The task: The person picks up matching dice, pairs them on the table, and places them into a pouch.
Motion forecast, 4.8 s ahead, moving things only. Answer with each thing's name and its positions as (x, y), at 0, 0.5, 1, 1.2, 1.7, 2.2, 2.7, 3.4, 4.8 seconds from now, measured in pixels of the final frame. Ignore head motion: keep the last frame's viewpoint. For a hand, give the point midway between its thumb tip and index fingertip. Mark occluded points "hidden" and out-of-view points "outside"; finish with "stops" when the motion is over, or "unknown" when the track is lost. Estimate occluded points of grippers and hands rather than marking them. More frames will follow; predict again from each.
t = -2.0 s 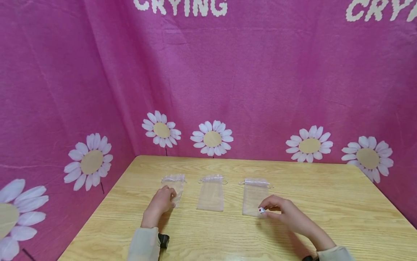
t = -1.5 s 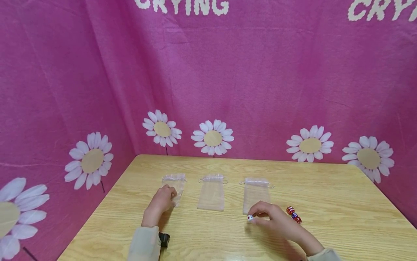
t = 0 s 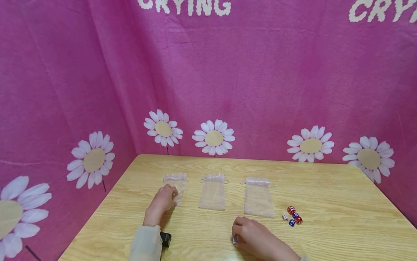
white die: (285, 217) (285, 217) (285, 217) (285, 217) (285, 217) (284, 216) (283, 216) (279, 201) (247, 222)
right hand: (235, 238) (236, 228) (256, 211) (266, 205) (277, 206) (280, 213) (281, 214) (277, 197) (247, 219)

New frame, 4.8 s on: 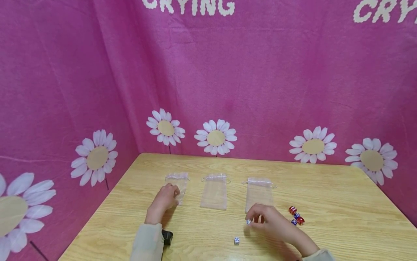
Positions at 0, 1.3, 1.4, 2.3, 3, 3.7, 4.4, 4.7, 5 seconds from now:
white die: (248, 222) (245, 238) stops
sheer drawstring pouch: (176, 188) (176, 188) (176, 188) (176, 189) (185, 184) (202, 187) (238, 197) (247, 199) (250, 199)
left hand: (183, 195) (183, 195) (183, 195) (180, 195) (187, 184) (208, 183) (234, 193) (243, 202) (245, 206)
right hand: (248, 219) (242, 237) (242, 237) (242, 230) (241, 221) (243, 211) (247, 199) (251, 195) (254, 194)

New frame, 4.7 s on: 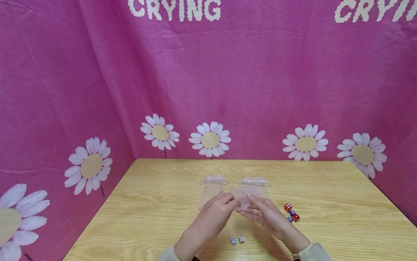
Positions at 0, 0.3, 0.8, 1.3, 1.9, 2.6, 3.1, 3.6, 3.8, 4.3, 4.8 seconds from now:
white die: (242, 239) (242, 239) (242, 239) (242, 239) (242, 239) (242, 239) (242, 239) (242, 239) (242, 239) (241, 238) (241, 219)
sheer drawstring pouch: (241, 199) (244, 198) (242, 200) (236, 204) (224, 211) (215, 220) (213, 225) (212, 226) (212, 225) (212, 224) (210, 221)
left hand: (237, 202) (239, 206) (236, 209) (222, 186) (219, 195) (213, 208) (212, 216) (210, 214) (211, 214) (211, 214) (209, 211)
right hand: (244, 195) (248, 194) (248, 195) (241, 200) (233, 209) (232, 210) (232, 214) (239, 215) (239, 227) (241, 236) (241, 217)

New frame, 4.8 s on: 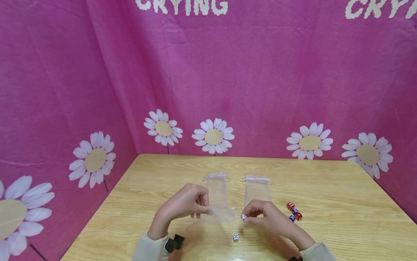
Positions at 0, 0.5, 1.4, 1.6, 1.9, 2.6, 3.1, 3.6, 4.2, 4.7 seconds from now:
white die: (236, 237) (236, 237) (236, 237) (236, 237) (236, 237) (235, 236) (235, 235) (243, 212) (238, 209) (234, 213)
white die: (244, 217) (242, 210) (233, 218) (219, 219) (199, 221) (203, 222) (205, 223) (205, 223) stops
left hand: (212, 208) (213, 208) (219, 213) (217, 212) (212, 210) (211, 207) (212, 208) (210, 206) (213, 207) (218, 212)
right hand: (244, 215) (244, 208) (235, 213) (235, 213) (240, 210) (235, 233) (236, 234) (242, 209) (240, 207) (235, 210)

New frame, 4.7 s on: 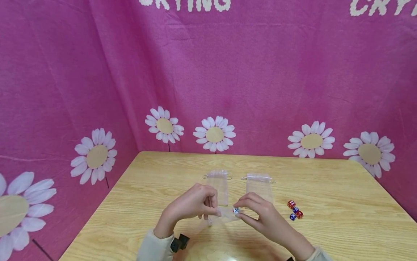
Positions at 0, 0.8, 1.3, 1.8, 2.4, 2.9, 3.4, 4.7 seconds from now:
white die: (236, 211) (222, 228) (237, 229) (239, 234) (239, 218) (227, 213) (210, 219) (186, 200)
white die: (210, 222) (215, 229) (231, 232) (232, 234) (232, 217) (221, 212) (204, 218) (180, 201)
sheer drawstring pouch: (222, 217) (226, 219) (232, 222) (233, 221) (231, 208) (224, 204) (206, 206) (179, 188)
left hand: (220, 209) (220, 204) (221, 206) (220, 208) (203, 197) (193, 197) (173, 189) (164, 168)
right hand: (236, 208) (243, 211) (249, 204) (250, 203) (259, 195) (264, 192) (242, 189) (208, 177)

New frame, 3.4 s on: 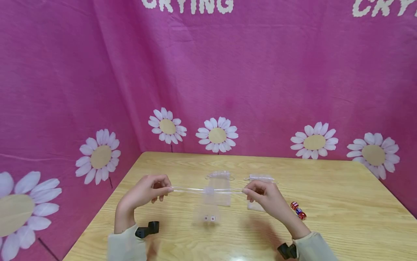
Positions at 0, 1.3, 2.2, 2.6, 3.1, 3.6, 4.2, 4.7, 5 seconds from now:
white die: (213, 219) (189, 201) (189, 201) hidden hidden hidden hidden hidden hidden
white die: (207, 218) (182, 201) stops
sheer drawstring pouch: (208, 207) (182, 188) stops
left hand: (176, 189) (166, 169) (200, 179) (215, 187) (223, 193) (220, 198) stops
right hand: (245, 189) (211, 178) (238, 183) (253, 186) (251, 188) (257, 191) (292, 192) (291, 202) (292, 203)

